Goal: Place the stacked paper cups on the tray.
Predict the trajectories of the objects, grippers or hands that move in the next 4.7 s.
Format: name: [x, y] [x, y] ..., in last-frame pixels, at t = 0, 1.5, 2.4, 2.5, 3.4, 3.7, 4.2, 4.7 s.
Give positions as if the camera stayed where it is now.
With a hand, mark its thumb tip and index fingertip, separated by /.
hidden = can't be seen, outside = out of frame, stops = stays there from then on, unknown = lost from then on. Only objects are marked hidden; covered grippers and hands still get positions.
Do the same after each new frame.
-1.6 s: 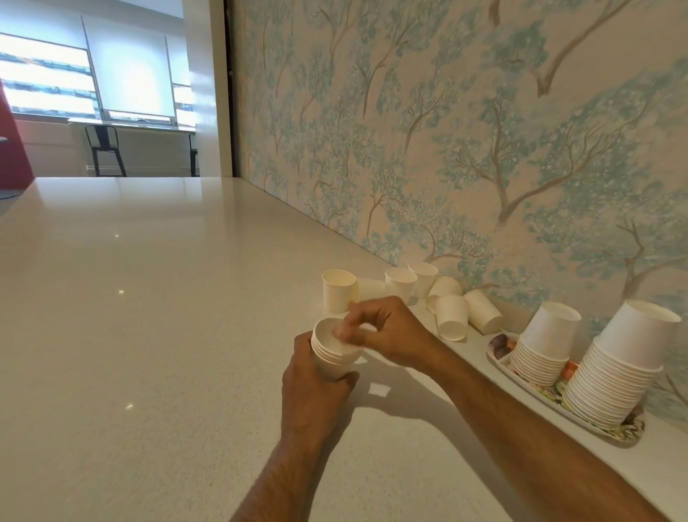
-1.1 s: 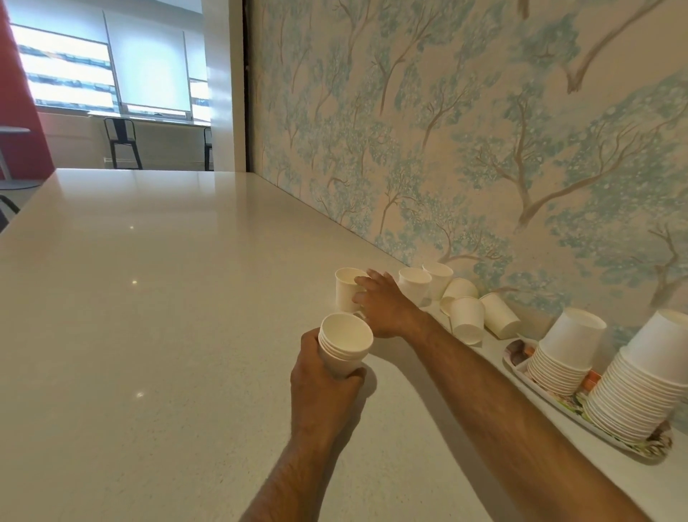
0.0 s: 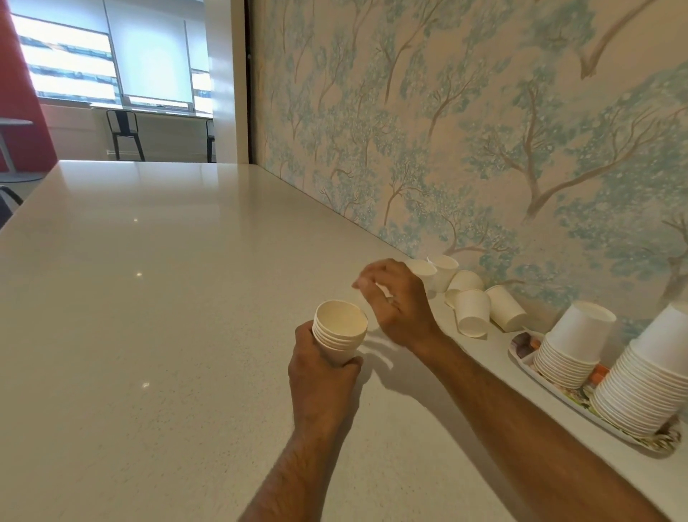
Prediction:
stack of white paper cups: [339, 333] [354, 337] [358, 338] [360, 339] [364, 339] stops
white paper cup: [472, 312] [472, 312] [457, 318] [434, 306] [372, 327] hidden hidden hidden
white paper cup: [505, 308] [505, 308] [505, 308] [505, 308] [505, 308] [492, 302] [488, 308] [454, 263]
left hand: [364, 358]/[325, 319] [372, 369]/[345, 326] [376, 372]/[347, 328] [377, 373]/[349, 329] [381, 377]/[354, 331] stops
right hand: [362, 282]/[354, 284] [370, 292]/[367, 290] [450, 302]/[455, 299] [439, 295]/[443, 293] [448, 284]/[455, 270] [481, 314]/[498, 284] [474, 322]/[495, 291] [442, 282]/[441, 272]

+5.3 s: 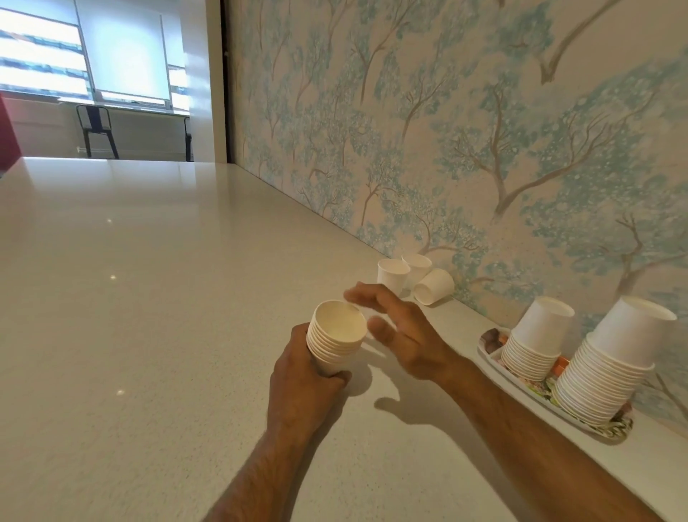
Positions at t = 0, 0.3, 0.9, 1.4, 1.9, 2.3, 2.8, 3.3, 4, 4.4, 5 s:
white paper cup: [392, 276] [392, 276] [379, 275] [357, 290] [344, 316] hidden hidden hidden hidden hidden hidden
white paper cup: [433, 286] [433, 286] [433, 286] [433, 286] [432, 287] [431, 287] [435, 287] [387, 260] [343, 313] hidden hidden
white paper cup: [417, 268] [417, 268] [417, 268] [417, 268] [417, 268] [417, 268] [417, 268] [417, 268] [417, 268] [412, 271] [388, 254]
right hand: [368, 310]/[350, 295] [368, 298]/[382, 295] [395, 283]/[386, 277] [380, 308]/[370, 291] [389, 279]/[392, 272] [428, 275]/[455, 271] [431, 287]/[446, 276] [400, 271]/[399, 245] [396, 275]/[388, 277] [398, 289]/[413, 283] [405, 261]/[403, 249]

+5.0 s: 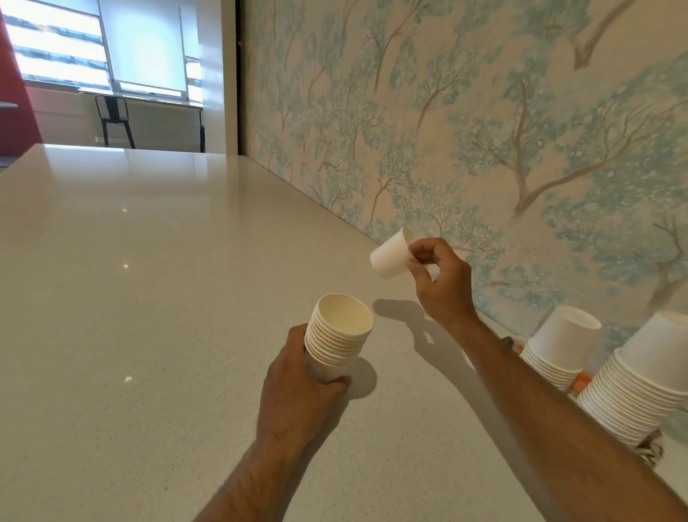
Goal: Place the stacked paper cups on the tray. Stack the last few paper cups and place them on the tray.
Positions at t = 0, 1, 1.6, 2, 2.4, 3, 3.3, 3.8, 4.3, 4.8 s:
stack of white paper cups: [337, 336] [334, 334] [360, 335] [508, 281] [590, 259] [573, 293] [578, 306] stops
white paper cup: [394, 253] [342, 302] hidden hidden hidden hidden hidden hidden hidden hidden
left hand: [355, 379]/[322, 330] [358, 372]/[320, 320] [367, 364]/[305, 296] [388, 394]/[357, 340] [388, 398]/[357, 350] [386, 394]/[354, 349] [387, 395]/[356, 352] [390, 407]/[366, 377] outside/[457, 475] outside
right hand: [413, 261]/[412, 248] [373, 353]/[355, 295] [346, 371]/[381, 309] [485, 299]/[535, 270] [555, 284]/[616, 269] [549, 290]/[642, 254] [536, 298]/[599, 269] [519, 329]/[582, 282] outside unknown

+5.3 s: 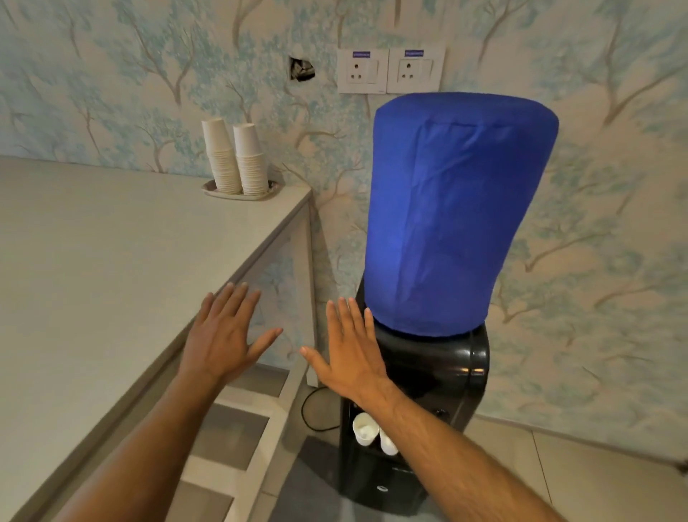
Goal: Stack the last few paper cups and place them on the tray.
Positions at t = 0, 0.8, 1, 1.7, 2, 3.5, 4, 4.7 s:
white paper cup: [364, 427] [364, 427] [364, 427] [363, 431] [361, 456] [367, 462] [372, 460] [375, 440]
white paper cup: [388, 442] [388, 442] [388, 442] [389, 442] [388, 438] [369, 459] hidden hidden
white paper cup: hidden [418, 439] [418, 439] [418, 439] [418, 439] [416, 445] [377, 451] [376, 434]
left hand: [278, 327]/[254, 291] [378, 440]/[367, 405] [368, 466]/[363, 430] [358, 444]/[354, 439] [370, 473]/[352, 461] [372, 476]/[366, 442] [375, 478]/[369, 425] [384, 455]/[372, 410]
right hand: [304, 346]/[333, 299] [403, 439]/[433, 412] [398, 472]/[419, 449] [391, 454]/[394, 448] [386, 449]/[392, 449] [403, 472]/[403, 462] [380, 470]/[372, 457] [357, 463]/[386, 418]

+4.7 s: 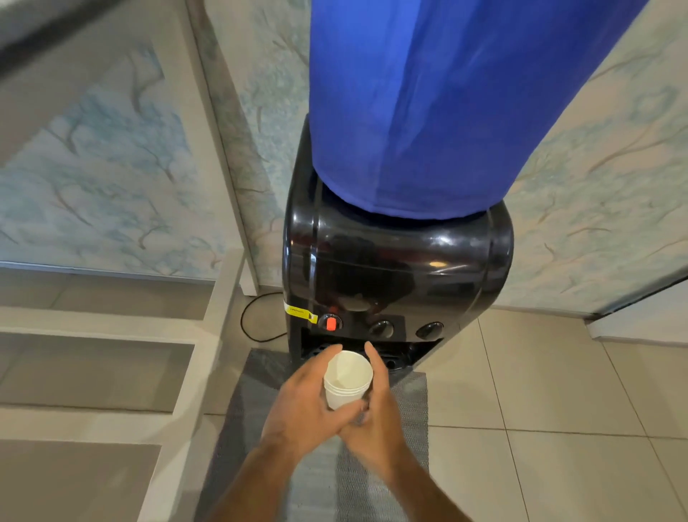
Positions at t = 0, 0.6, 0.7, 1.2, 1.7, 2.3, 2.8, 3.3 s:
white paper cup: [347, 382] [311, 251] [305, 203] outside outside outside outside outside
white paper cup: [348, 372] [313, 232] [310, 181] outside outside hidden hidden hidden
left hand: [364, 404]/[339, 340] [265, 201]/[250, 162] [232, 143]/[210, 108] outside outside outside outside outside
right hand: [322, 414]/[360, 347] [273, 292]/[338, 189] [264, 252]/[337, 137] [87, 22]/outside outside outside outside outside

